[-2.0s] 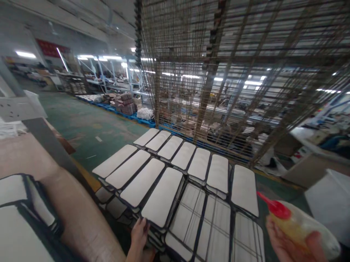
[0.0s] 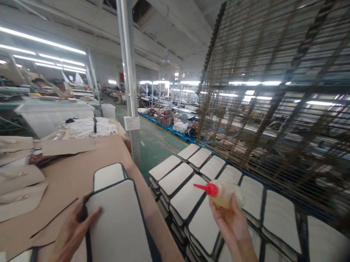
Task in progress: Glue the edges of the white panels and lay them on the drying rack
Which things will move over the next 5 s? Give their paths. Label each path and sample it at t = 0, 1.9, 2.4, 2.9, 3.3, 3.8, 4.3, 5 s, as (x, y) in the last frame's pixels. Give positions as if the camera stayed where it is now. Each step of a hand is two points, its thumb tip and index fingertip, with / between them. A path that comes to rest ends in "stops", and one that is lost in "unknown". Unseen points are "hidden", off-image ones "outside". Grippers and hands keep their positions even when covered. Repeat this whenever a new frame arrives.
glue squeeze bottle with red nozzle: (225, 194) (318, 200) outside outside outside outside (307, 210) (278, 208)
white panel with dark blue border: (117, 229) hidden hidden hidden outside outside outside outside
right hand: (232, 191)/(227, 188) (337, 214)/(312, 170) outside outside outside outside (339, 222)/(283, 178) (298, 214)/(267, 194)

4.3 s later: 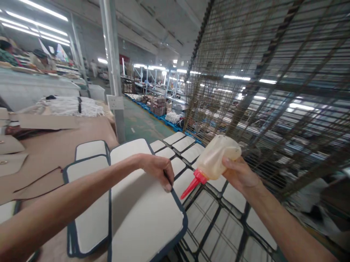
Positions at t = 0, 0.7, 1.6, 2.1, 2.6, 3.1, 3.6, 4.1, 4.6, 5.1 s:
glue squeeze bottle with red nozzle: (217, 158) (200, 157) (202, 160) (211, 163) (219, 164) (226, 165) (224, 165) (220, 177) (222, 180) (224, 185)
white panel with dark blue border: (142, 204) (128, 207) (129, 205) (127, 202) (125, 199) (125, 194) (122, 195) (115, 194) (113, 192) (114, 190)
left hand: (173, 195)/(171, 195) (161, 195)/(162, 196) (161, 191)/(161, 193) (160, 187)/(160, 188) (159, 179)/(156, 182) (158, 168)/(149, 171) (155, 165)/(145, 169) (153, 164)/(144, 168) (152, 161)/(142, 168) (149, 159)/(142, 165)
right hand: (223, 158)/(214, 142) (205, 156)/(200, 152) (209, 161)/(202, 142) (217, 166)/(212, 141) (225, 167)/(220, 143) (227, 169)/(231, 149) (223, 170)/(228, 152) (224, 182)/(223, 159) (226, 188)/(224, 165) (226, 194)/(225, 168)

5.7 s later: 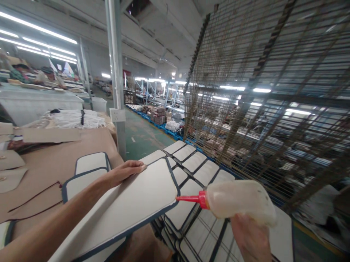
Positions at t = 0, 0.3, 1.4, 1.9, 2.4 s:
glue squeeze bottle with red nozzle: (238, 201) (237, 197) (228, 180) (223, 178) (216, 186)
white panel with dark blue border: (124, 208) (130, 205) (143, 200) (142, 204) (142, 207)
left hand: (147, 168)/(142, 174) (149, 167)/(145, 173) (150, 167)/(147, 172) (151, 167)/(148, 172) (153, 165)/(149, 169)
right hand: (236, 204)/(245, 184) (236, 200)/(249, 181) (226, 182)/(234, 171) (222, 181)/(231, 168) (216, 190)/(222, 175)

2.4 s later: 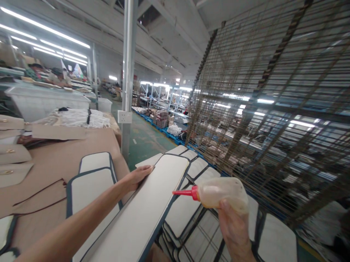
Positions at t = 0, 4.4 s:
glue squeeze bottle with red nozzle: (221, 194) (206, 200)
white panel with dark blue border: (145, 210) (174, 171)
left hand: (158, 168)/(154, 172) (157, 174)/(164, 171)
right hand: (221, 197)/(227, 183) (213, 200)/(207, 196)

